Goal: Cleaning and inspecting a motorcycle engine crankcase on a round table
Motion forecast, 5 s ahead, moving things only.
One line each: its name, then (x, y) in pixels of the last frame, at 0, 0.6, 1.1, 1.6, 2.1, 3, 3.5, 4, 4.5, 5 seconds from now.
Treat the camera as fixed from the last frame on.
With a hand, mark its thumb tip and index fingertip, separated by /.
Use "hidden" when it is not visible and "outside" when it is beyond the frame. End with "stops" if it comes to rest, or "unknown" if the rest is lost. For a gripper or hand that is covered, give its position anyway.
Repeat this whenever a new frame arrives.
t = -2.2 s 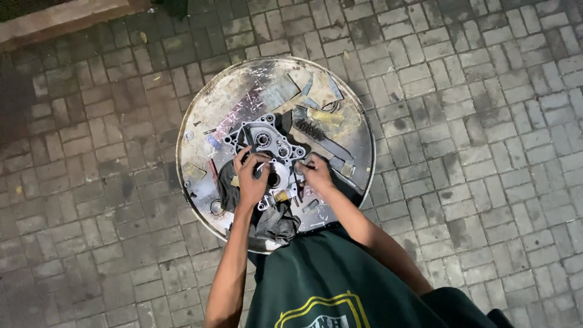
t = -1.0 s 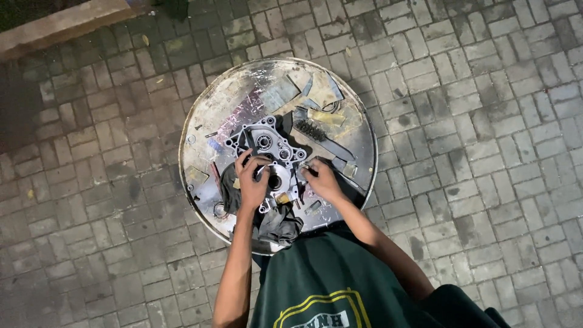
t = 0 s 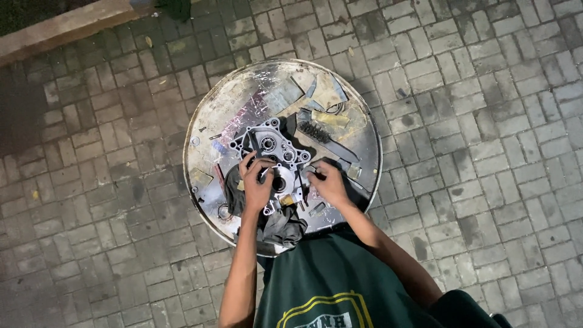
small folded grey sandpaper piece: (310, 170) (306, 167) (304, 165) (307, 168) (304, 166) (300, 159) (296, 156) stops
right hand: (308, 173)/(311, 168) (305, 168)/(310, 166) (300, 165)/(307, 167) (307, 167)/(314, 167) (302, 166)/(307, 169) (298, 166)/(301, 163) (296, 165)/(297, 157) (301, 172)/(294, 165) stops

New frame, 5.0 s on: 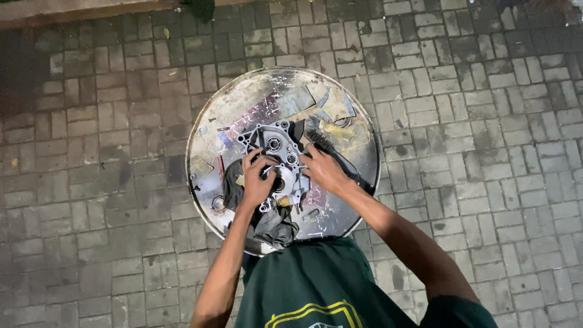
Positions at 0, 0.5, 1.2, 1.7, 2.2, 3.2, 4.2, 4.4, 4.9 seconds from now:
small folded grey sandpaper piece: (302, 155) (302, 155) (303, 155) (305, 156) (308, 183) (306, 172) stops
right hand: (302, 174)/(298, 162) (306, 175)/(299, 165) (304, 170)/(294, 162) (306, 170)/(299, 165) (302, 189)/(306, 181) (305, 170)/(306, 173) (304, 170)/(311, 179) (304, 168)/(312, 175) (302, 170)/(308, 175)

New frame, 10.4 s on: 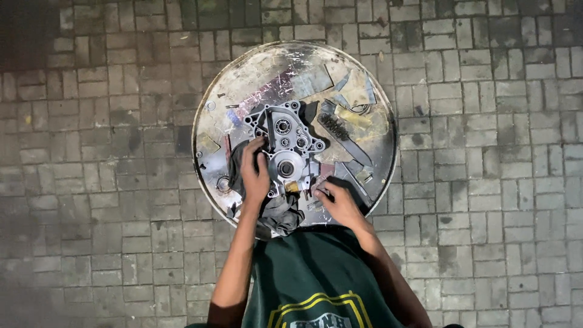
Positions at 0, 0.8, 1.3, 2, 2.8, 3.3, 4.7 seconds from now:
small folded grey sandpaper piece: (318, 188) (299, 173) (274, 178) (267, 175) (266, 182) (262, 174) (288, 200)
left hand: (259, 153)/(266, 143) (284, 197)/(264, 178) (284, 197)/(264, 179) (282, 195)/(263, 179) stops
right hand: (317, 193)/(316, 194) (294, 177)/(296, 177) (269, 182)/(270, 176) (263, 179)/(276, 180) (262, 186)/(276, 185) (257, 177)/(272, 181) (287, 204)/(290, 197)

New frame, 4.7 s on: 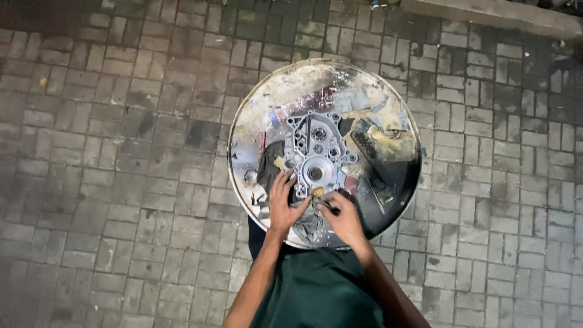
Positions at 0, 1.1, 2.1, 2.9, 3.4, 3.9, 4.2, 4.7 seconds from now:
small folded grey sandpaper piece: (320, 201) (301, 200) (297, 190) (302, 199) (297, 192) (296, 193) (304, 201) (299, 194)
left hand: (311, 194)/(297, 176) (301, 202)/(295, 180) (286, 191)/(289, 184) (292, 192)/(297, 190) (287, 187)/(293, 185) (289, 185)/(293, 183) (295, 192)/(300, 191) (293, 189)/(296, 186)
right hand: (318, 205)/(322, 199) (295, 198)/(302, 203) (296, 191)/(302, 199) (304, 201)/(309, 207) (293, 191)/(301, 203) (296, 195)/(303, 204) (305, 205)/(309, 203) (299, 194)/(307, 203)

